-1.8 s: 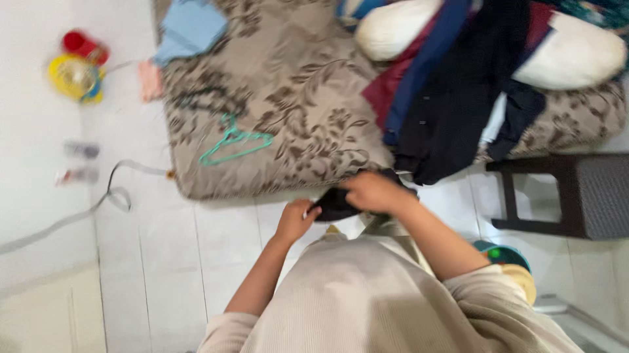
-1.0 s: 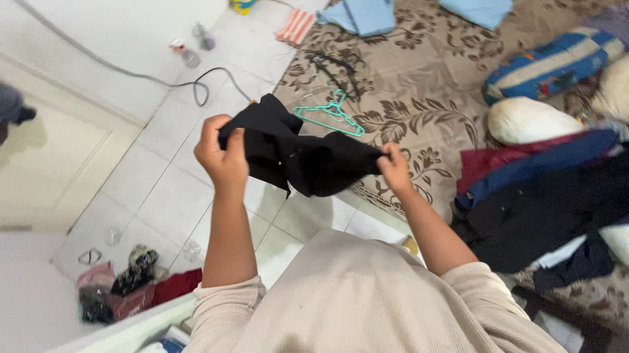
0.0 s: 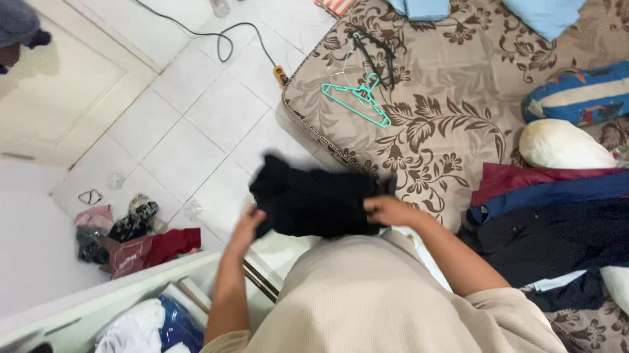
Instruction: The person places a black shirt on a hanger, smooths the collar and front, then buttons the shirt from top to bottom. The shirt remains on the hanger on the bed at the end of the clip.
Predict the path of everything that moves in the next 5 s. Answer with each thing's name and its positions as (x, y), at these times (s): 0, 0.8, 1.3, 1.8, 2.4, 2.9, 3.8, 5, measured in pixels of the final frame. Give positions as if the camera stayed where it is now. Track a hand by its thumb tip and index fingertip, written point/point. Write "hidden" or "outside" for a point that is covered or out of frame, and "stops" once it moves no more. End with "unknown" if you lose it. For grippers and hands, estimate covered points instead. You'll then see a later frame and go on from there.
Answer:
black button-up shirt: (314, 201) (330, 149) (332, 153) (326, 148) (328, 145) (318, 120) (306, 116) (339, 197)
black plastic hanger: (377, 62) (377, 62) (383, 69) (385, 66) (395, 62) (375, 101) (337, 130) (375, 216)
left hand: (266, 212)/(262, 203) (282, 141)/(282, 139) (297, 169)/(296, 164) (287, 162)/(284, 158) (291, 156)/(289, 151) (292, 95)/(294, 89) (310, 78)/(323, 64) (365, 175)/(352, 149)
right hand: (370, 220)/(371, 216) (383, 135)/(389, 132) (383, 108)/(387, 104) (385, 98)/(392, 95) (392, 99)/(390, 96) (398, 145)/(393, 146) (361, 174)/(367, 168) (422, 221)/(424, 200)

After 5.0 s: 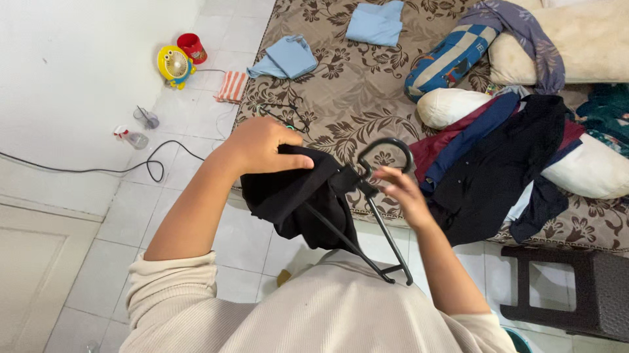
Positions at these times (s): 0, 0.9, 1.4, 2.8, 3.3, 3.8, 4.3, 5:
black button-up shirt: (300, 201) (294, 204) (294, 204) (309, 168) (313, 176) (333, 176) (333, 176) (336, 167)
black plastic hanger: (344, 201) (332, 190) (343, 181) (302, 125) (317, 141) (357, 137) (368, 126) (350, 117)
left hand: (308, 166)/(285, 152) (286, 181)/(282, 174) (295, 180)/(292, 163) (268, 149)/(252, 152) (280, 161)/(268, 154) (280, 151)/(275, 142) (288, 152)/(256, 144) (311, 130)/(289, 125)
right hand: (391, 185)/(382, 168) (324, 158)/(316, 150) (326, 166)/(324, 154) (360, 128)/(364, 121) (352, 152)/(356, 118) (376, 138)/(383, 127) (388, 129)/(398, 114) (403, 134)/(412, 112)

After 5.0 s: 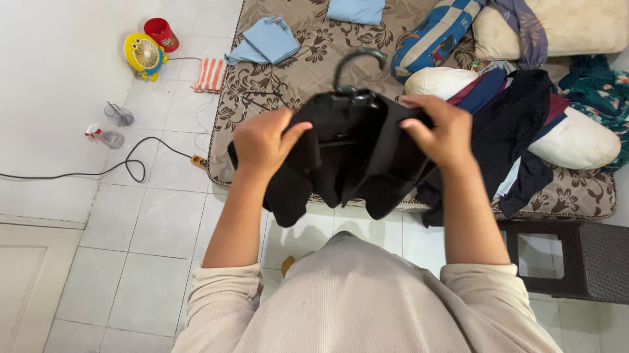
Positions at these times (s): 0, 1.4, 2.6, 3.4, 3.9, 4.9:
black button-up shirt: (339, 162) (297, 152) (333, 177) (351, 238) (356, 197) (346, 165)
black plastic hanger: (350, 110) (241, 95) (344, 175) (401, 231) (398, 161) (355, 126)
left hand: (312, 126)/(288, 123) (214, 110)/(193, 112) (307, 161)/(289, 152) (259, 222)/(263, 216) (242, 216)/(238, 215) (322, 216)/(316, 213)
right hand: (402, 124)/(410, 102) (439, 161)/(444, 164) (356, 157)/(369, 139) (404, 190)/(409, 182) (404, 129)/(412, 124) (352, 204)/(358, 202)

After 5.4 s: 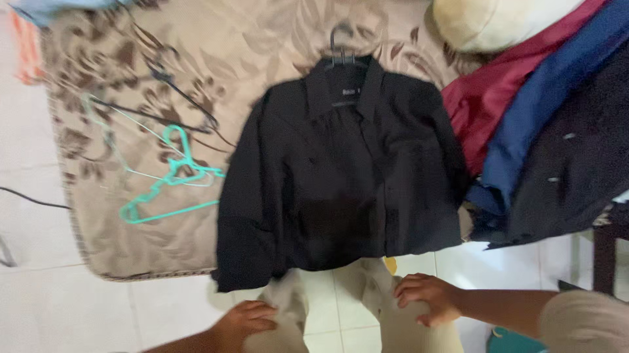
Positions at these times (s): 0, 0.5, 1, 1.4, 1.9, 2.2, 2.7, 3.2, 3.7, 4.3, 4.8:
black button-up shirt: (344, 172) (344, 172) (338, 172) (348, 174) (344, 175) (343, 168) (347, 175) (342, 157) (345, 151) (346, 147) (346, 152)
left hand: (258, 343)/(274, 327) (284, 285)/(291, 267) (297, 209)/(292, 207) (297, 210)/(293, 215) (348, 245)/(342, 238) (367, 142)/(356, 137) (357, 136)/(350, 119) (338, 100)/(337, 96) (331, 99)/(335, 95) (337, 98)/(335, 87) (334, 92)/(332, 93)
right hand: (425, 324)/(407, 310) (406, 253)/(401, 245) (369, 195)/(371, 187) (316, 221)/(305, 203) (371, 212)/(384, 208) (375, 221)/(386, 217) (383, 241)/(393, 236) (354, 123)/(354, 119) (366, 90)/(364, 92) (348, 94)/(355, 90) (347, 103)/(352, 103)

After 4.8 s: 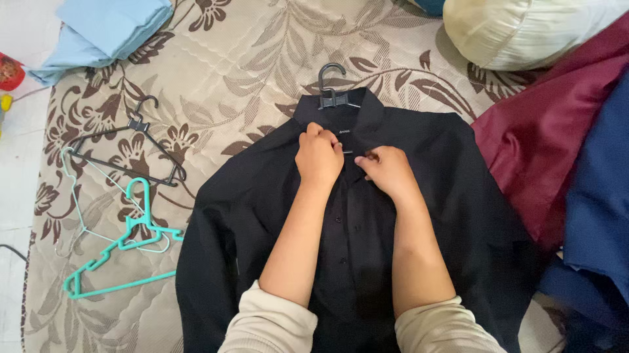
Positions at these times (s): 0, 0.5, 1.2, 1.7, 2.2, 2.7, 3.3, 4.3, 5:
left hand: (339, 144)/(335, 145) (346, 157)/(343, 156) (352, 154)/(349, 155) (352, 151)/(349, 153) (352, 153)/(348, 154) (349, 152)/(346, 154) (350, 152)/(348, 159) (348, 157)/(351, 135) (346, 152)/(342, 135)
right hand: (357, 159)/(366, 160) (354, 156)/(362, 152) (370, 156)/(368, 154) (360, 159)/(368, 150) (358, 156)/(362, 154) (359, 160)/(361, 155) (351, 157)/(357, 148) (364, 146)/(364, 139) (360, 152)/(358, 143)

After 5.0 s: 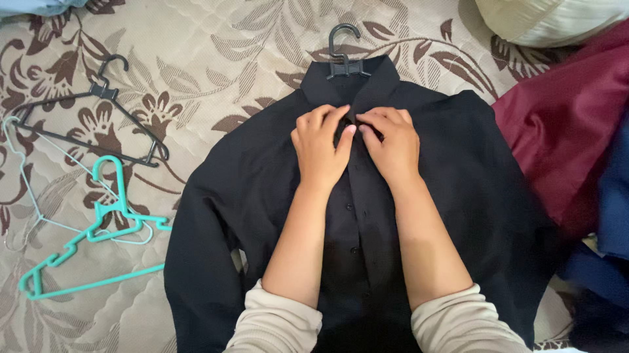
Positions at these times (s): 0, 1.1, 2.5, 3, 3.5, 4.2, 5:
black button-up shirt: (356, 211) (334, 216) (350, 229) (347, 228) (347, 227) (348, 224) (349, 217)
left hand: (350, 129)/(345, 111) (334, 126)/(340, 110) (345, 175)/(340, 172) (345, 174)/(342, 174) (345, 173)/(341, 169) (342, 174)/(339, 165) (348, 178)/(344, 164)
right hand: (364, 128)/(362, 119) (411, 69)/(419, 54) (354, 171)/(358, 161) (361, 175)/(356, 170) (349, 176)/(353, 170) (351, 168)/(351, 165) (361, 242)/(369, 219)

